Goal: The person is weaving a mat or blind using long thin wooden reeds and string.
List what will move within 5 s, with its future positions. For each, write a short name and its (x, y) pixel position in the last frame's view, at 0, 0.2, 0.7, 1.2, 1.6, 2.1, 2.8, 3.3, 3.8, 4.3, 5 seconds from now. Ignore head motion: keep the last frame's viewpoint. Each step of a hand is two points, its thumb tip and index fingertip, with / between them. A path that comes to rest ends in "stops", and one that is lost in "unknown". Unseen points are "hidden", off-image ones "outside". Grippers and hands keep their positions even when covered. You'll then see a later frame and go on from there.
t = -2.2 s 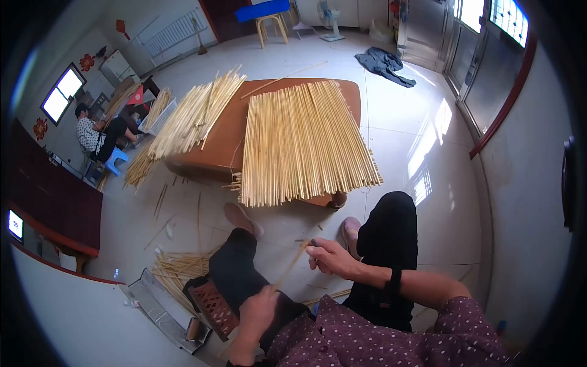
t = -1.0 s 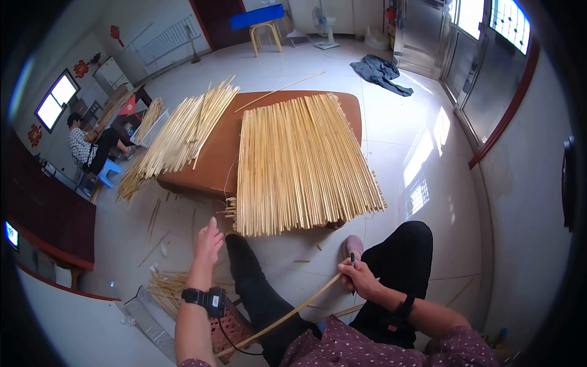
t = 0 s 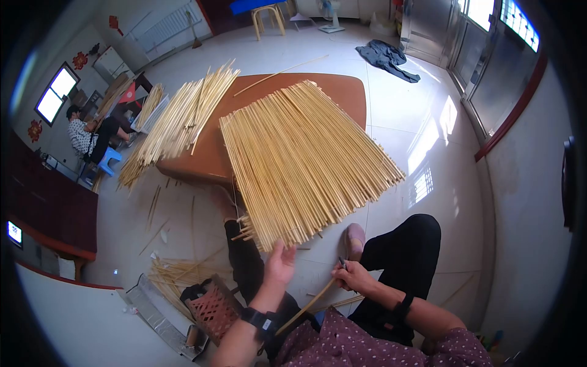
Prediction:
woven reed mat: (301, 160) (296, 160) (295, 161) (302, 156) (312, 155) (309, 155) (307, 153) (309, 152) (309, 151) (300, 143) (299, 142)
single long reed: (295, 317) (317, 299) (290, 321) (291, 320) (296, 322) (291, 327) (285, 323) (268, 319) (267, 307) (270, 307) (249, 308)
dark marker pen: (344, 266) (348, 263) (346, 271) (345, 281) (352, 286) (349, 285) (336, 282) (295, 287) (286, 275) (289, 273) (293, 284)
left hand: (285, 241)/(286, 238) (325, 240)/(332, 238) (247, 204)/(249, 205) (286, 200)/(287, 198) (304, 199)/(303, 198) (304, 202)/(304, 201) (301, 204)/(302, 202) (286, 198)/(294, 203) (254, 187)/(262, 189) (268, 195)/(271, 193) (215, 178)/(215, 179)
right hand: (334, 271)/(337, 274) (337, 270)/(339, 273) (336, 278)/(339, 282) (337, 290)/(338, 292) (343, 295)/(344, 295) (337, 295)/(339, 296) (326, 292)/(327, 294) (296, 294)/(295, 288) (289, 283)/(291, 283) (292, 281)/(295, 282) (303, 291)/(299, 292)

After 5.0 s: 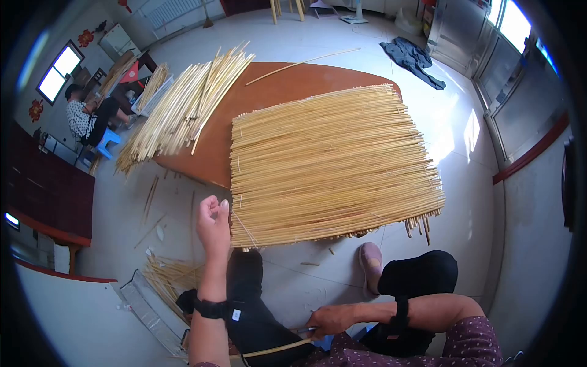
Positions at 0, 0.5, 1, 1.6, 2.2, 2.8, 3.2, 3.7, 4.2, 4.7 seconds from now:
woven reed mat: (328, 163) (328, 166) (313, 166) (315, 163) (322, 163) (319, 160) (322, 158) (341, 153) (353, 153) (354, 155)
single long reed: (259, 352) (254, 350) (253, 355) (252, 354) (259, 351) (270, 348) (281, 345) (295, 341) (287, 342) (280, 345)
left hand: (220, 202)/(220, 201) (242, 220)/(249, 219) (265, 242)/(270, 237) (316, 250)/(317, 239) (348, 252)/(350, 251) (296, 228)/(309, 222) (293, 223)/(305, 216) (302, 223)/(306, 212) (314, 225)/(311, 213) (302, 225)/(303, 214)
right hand: (318, 337)/(313, 336) (316, 337)/(310, 335) (313, 337)/(310, 335) (317, 335)/(316, 331) (325, 335)/(325, 331) (325, 333)/(324, 329) (324, 330)/(322, 328) (333, 325)/(328, 322) (321, 322)/(318, 319) (322, 322)/(320, 320)

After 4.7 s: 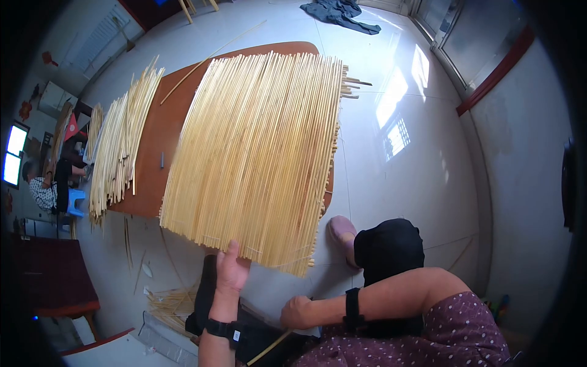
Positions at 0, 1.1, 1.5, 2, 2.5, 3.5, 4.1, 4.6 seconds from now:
woven reed mat: (255, 156) (252, 168) (251, 167) (251, 166) (247, 169) (240, 168) stops
single long reed: (263, 353) (268, 352) (265, 351) (266, 350) (261, 355) (292, 349) (280, 342) (327, 284)
dark marker pen: hidden hidden hidden hidden hidden (325, 319) (329, 285) (345, 282)
left hand: (234, 242)/(237, 227) (202, 250)/(206, 237) (197, 247)/(202, 234) (186, 246)/(204, 236) (184, 245)/(205, 234) (269, 354)/(268, 344) (280, 364)/(282, 361) (334, 308)/(340, 306)
right hand: (296, 324)/(295, 320) (300, 323)/(298, 321) (300, 321)/(299, 319) (299, 321)/(299, 319) (303, 322)/(304, 318) (332, 314)/(328, 312) (332, 297)/(331, 288) (328, 279)/(324, 281)

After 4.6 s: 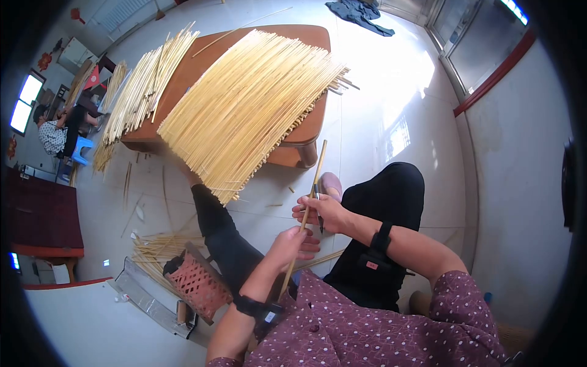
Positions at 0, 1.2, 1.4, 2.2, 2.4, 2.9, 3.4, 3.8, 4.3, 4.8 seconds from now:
woven reed mat: (248, 106) (248, 106) (248, 106) (248, 106) (248, 106) (248, 106) (248, 106) (240, 101) (216, 91) (213, 94)
single long reed: (304, 222) (135, 107) (136, 114) (136, 114) (136, 114) hidden hidden hidden hidden hidden
dark marker pen: (319, 206) (294, 201) (304, 193) (315, 195) (299, 205) (305, 194) (308, 200) (321, 202) (329, 200) (322, 205)
left hand: (305, 231)/(312, 235) (133, 158)/(131, 157) (237, 208)/(243, 204) (282, 223)/(285, 223) (282, 200)/(285, 199) (269, 227)/(270, 225) (232, 196)/(242, 191) (201, 172)/(206, 163) (178, 169)/(184, 157) (177, 168)/(184, 156)
right hand: (304, 199)/(300, 204) (278, 194)/(275, 202) (291, 180)/(285, 192) (299, 194)/(298, 201) (291, 213)/(292, 218) (302, 200)/(300, 204) (301, 194)/(296, 204) (315, 195)/(309, 206) (323, 195)/(318, 202) (318, 192)/(305, 205)

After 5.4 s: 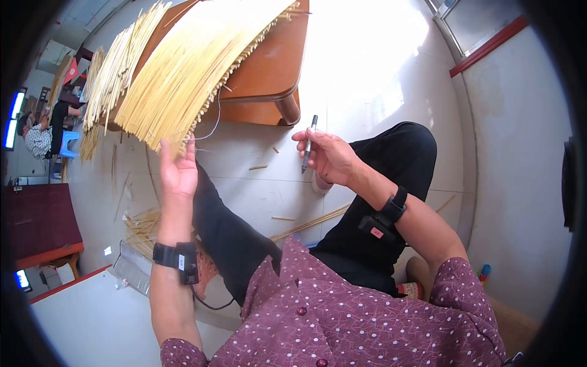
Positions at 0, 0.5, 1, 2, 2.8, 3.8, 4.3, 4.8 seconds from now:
dark marker pen: (309, 144) (332, 130) (320, 137) (284, 170) (280, 183) (329, 145) (326, 139) (428, 153)
folding stool with pink woven seat: (205, 271) (205, 271) (205, 271) (180, 265) (207, 263) (202, 281) stops
left hand: (160, 137)/(167, 126) (177, 145)/(190, 137) (231, 204)/(242, 202) (185, 280)/(175, 283) (224, 288)/(225, 290) outside unknown
right hand: (309, 130)/(296, 139) (334, 119)/(322, 125) (324, 128)/(314, 133) (276, 159)/(278, 167) (270, 175)/(277, 184) (320, 138)/(323, 145) (318, 133)/(318, 142) (426, 143)/(416, 143)

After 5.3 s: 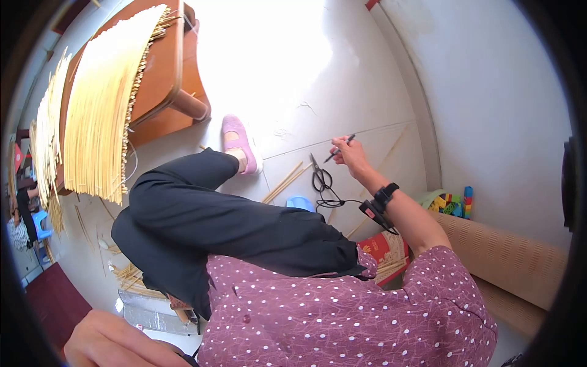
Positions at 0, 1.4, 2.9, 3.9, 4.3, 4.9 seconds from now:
woven reed mat: (105, 101) (105, 101) (36, 116) (148, 56) (137, 56) (110, 52)
dark marker pen: (339, 149) (155, 106) (124, 124) (214, 44) (201, 34) (163, 27)
dark pen cap: hidden hidden hidden (69, 111) (69, 111) (76, 96)
right hand: (335, 139)/(334, 143) (143, 99)/(148, 112) (105, 117)/(111, 131) (195, 43)/(208, 37) (186, 34)/(197, 29) outside/(157, 17)

